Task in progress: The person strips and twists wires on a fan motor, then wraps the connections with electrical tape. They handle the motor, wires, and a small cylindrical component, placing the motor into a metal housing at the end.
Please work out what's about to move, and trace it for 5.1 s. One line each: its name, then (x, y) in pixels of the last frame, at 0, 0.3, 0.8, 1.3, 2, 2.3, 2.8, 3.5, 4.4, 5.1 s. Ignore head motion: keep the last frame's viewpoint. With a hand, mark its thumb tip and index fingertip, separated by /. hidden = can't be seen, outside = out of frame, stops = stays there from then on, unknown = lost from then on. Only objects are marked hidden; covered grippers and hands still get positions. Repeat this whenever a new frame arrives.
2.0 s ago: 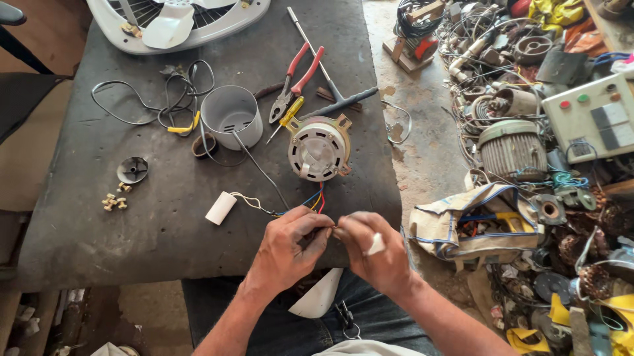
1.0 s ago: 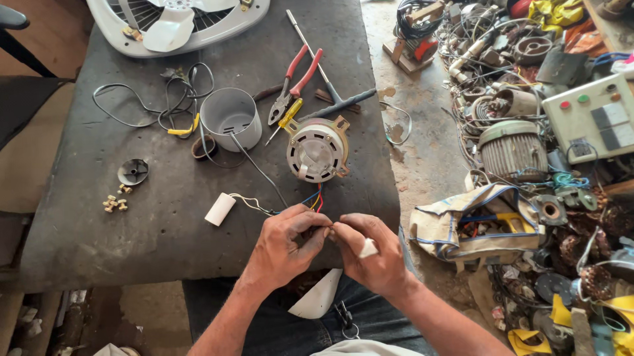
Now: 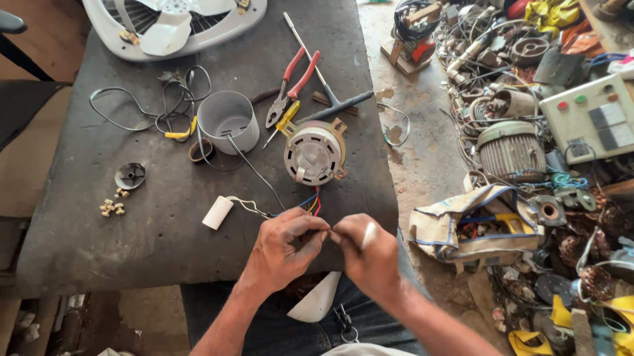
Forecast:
bunch of red, yellow and blue motor wires: (313, 204) (313, 204) (312, 204) (312, 204) (313, 204) (313, 204) (312, 203) (310, 205) (298, 207) (303, 205)
grey power cord with plug: (177, 113) (177, 113) (177, 113) (177, 113) (177, 113) (177, 113) (177, 113) (177, 113) (165, 109) (165, 107)
left hand: (322, 235)/(324, 226) (322, 234)/(324, 226) (322, 235)/(325, 226) (321, 236)/(324, 227) (320, 235)/(322, 224) (322, 237)/(323, 228) (322, 237)/(323, 228) (316, 236)/(320, 226) (278, 234)/(272, 205) (199, 177)/(191, 161)
right hand: (341, 235)/(343, 224) (342, 232)/(344, 222) (335, 236)/(341, 227) (338, 237)/(340, 232) (338, 226)/(336, 224) (344, 240)/(336, 230) (334, 241)/(335, 231) (331, 235)/(331, 229) (297, 231)/(291, 218) (301, 212)/(303, 216)

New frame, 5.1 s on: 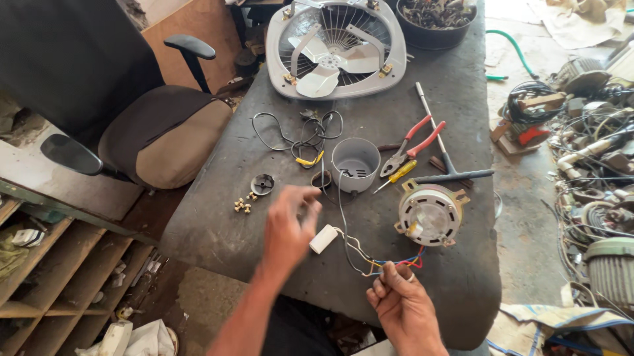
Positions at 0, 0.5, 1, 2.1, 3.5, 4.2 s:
roll of black electrical tape: (321, 180) (314, 223) (394, 348) outside (290, 226) (290, 226)
strip of black electrical tape: hidden hidden hidden hidden outside (403, 322)
left hand: (319, 207)/(318, 191) (309, 242)/(304, 227) outside/(385, 355) outside (380, 350)/(372, 318) (370, 294)/(377, 280)
right hand: (392, 267)/(393, 272) (437, 304)/(473, 278) outside/(415, 340) outside/(386, 355) (395, 350)/(410, 348) (406, 315)/(404, 309)

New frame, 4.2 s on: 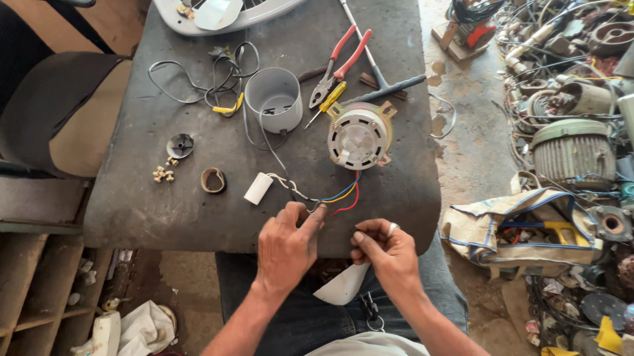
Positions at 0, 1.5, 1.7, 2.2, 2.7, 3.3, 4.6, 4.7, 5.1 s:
bunch of red, yellow and blue motor wires: (340, 198) (344, 194) (343, 194) (345, 194) (344, 194) (319, 200) (333, 200) (334, 200) (341, 196)
strip of black electrical tape: (359, 243) (326, 214) (323, 214) (325, 209) (325, 213) (316, 218) (328, 187) (327, 188) (329, 209)
left hand: (318, 227)/(321, 212) (318, 222)/(322, 206) (311, 218)/(313, 210) (320, 217)/(326, 200) (317, 216)/(319, 205) (310, 219)/(316, 214) (325, 211)/(327, 197) (321, 209)/(327, 196) (323, 203)/(322, 200)
right hand: (360, 236)/(358, 232) (336, 214)/(333, 211) (334, 214)/(331, 210) (335, 213)/(335, 207) (330, 224)/(336, 212) (340, 218)/(326, 209) (332, 188)/(326, 179) (337, 187)/(330, 171) (341, 207)/(333, 202)

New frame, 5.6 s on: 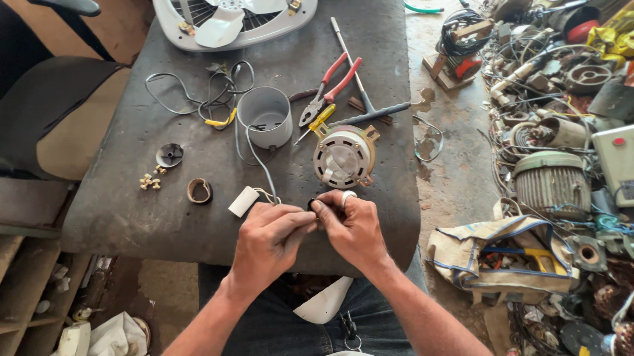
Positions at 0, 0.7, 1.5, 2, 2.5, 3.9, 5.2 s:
bunch of red, yellow and blue motor wires: (330, 206) (340, 195) (322, 214) (340, 195) hidden (311, 220) (308, 220)
strip of black electrical tape: (311, 205) (318, 216) (321, 209) (310, 216) hidden hidden hidden
left hand: (307, 226)/(312, 214) (308, 218)/(312, 217) (303, 223)/(311, 212) (304, 222)/(307, 212) (297, 231)/(313, 215) (302, 232)/(298, 214) (284, 230)/(285, 214)
right hand: (317, 203)/(316, 204) (319, 228)/(311, 230) (331, 214)/(324, 191) (321, 226)/(313, 219) (326, 213)/(312, 206) (318, 222)/(318, 221) (321, 229)/(318, 227)

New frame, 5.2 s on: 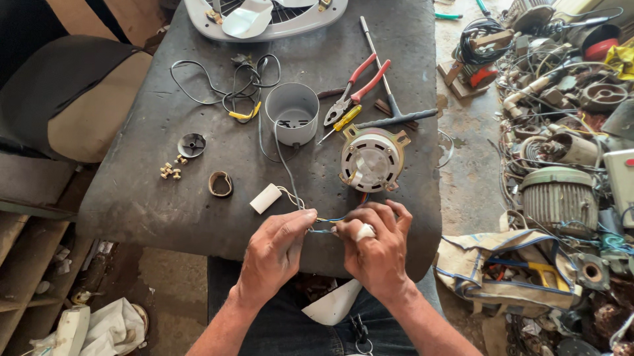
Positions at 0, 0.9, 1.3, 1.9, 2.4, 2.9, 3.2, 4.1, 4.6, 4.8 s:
white cylindrical capacitor: (266, 198) (266, 198) (266, 198) (283, 205) (286, 203) (289, 201) (289, 212) (299, 223) (306, 218) (302, 214)
bunch of red, yellow and blue motor wires: (331, 221) (318, 207) (328, 197) (352, 211) (347, 211) (349, 211) (350, 204) (361, 219) (354, 214) (353, 212)
left hand: (306, 229)/(310, 213) (305, 232)/(287, 203) (302, 226)/(289, 199) (314, 219)/(312, 212) (313, 218)/(313, 202) (302, 220)/(302, 207) (284, 192)/(278, 179) (331, 250)/(332, 235) (314, 239)/(326, 227) (315, 244)/(322, 224)
right hand: (342, 231)/(341, 228) (320, 225)/(325, 201) (312, 214)/(313, 205) (339, 233)/(339, 225) (333, 239)/(336, 217) (322, 217)/(318, 199) (337, 228)/(333, 224) (350, 238)/(350, 229) (344, 244)/(341, 236) (343, 229)/(339, 223)

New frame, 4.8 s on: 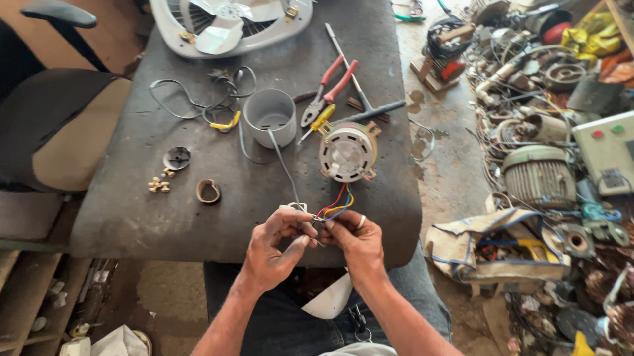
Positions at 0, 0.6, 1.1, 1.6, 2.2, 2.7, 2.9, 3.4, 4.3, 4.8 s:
white cylindrical capacitor: (287, 209) (287, 216) (288, 216) (284, 217) (278, 218) (295, 235) (299, 241) (297, 197) (287, 208) (282, 214)
bunch of red, yellow and blue motor wires: (338, 205) (339, 207) (342, 190) (327, 215) (337, 205) (346, 196) (346, 188) (317, 215) (338, 207) (343, 197)
left hand: (305, 238)/(309, 217) (290, 237)/(287, 217) (296, 232)/(288, 212) (303, 224)/(301, 195) (285, 233)/(285, 223) (299, 207)/(296, 199) (294, 210)/(295, 203) (292, 243)/(296, 233) (324, 206)/(319, 198) (337, 225)/(337, 217)
right hand: (330, 223)/(327, 217) (346, 228)/(353, 217) (320, 216)/(319, 204) (328, 225)/(330, 194) (291, 202)/(285, 188) (317, 249)/(310, 241) (317, 232)/(308, 224) (306, 163)/(300, 156) (351, 224)/(352, 214) (336, 226)/(330, 216)

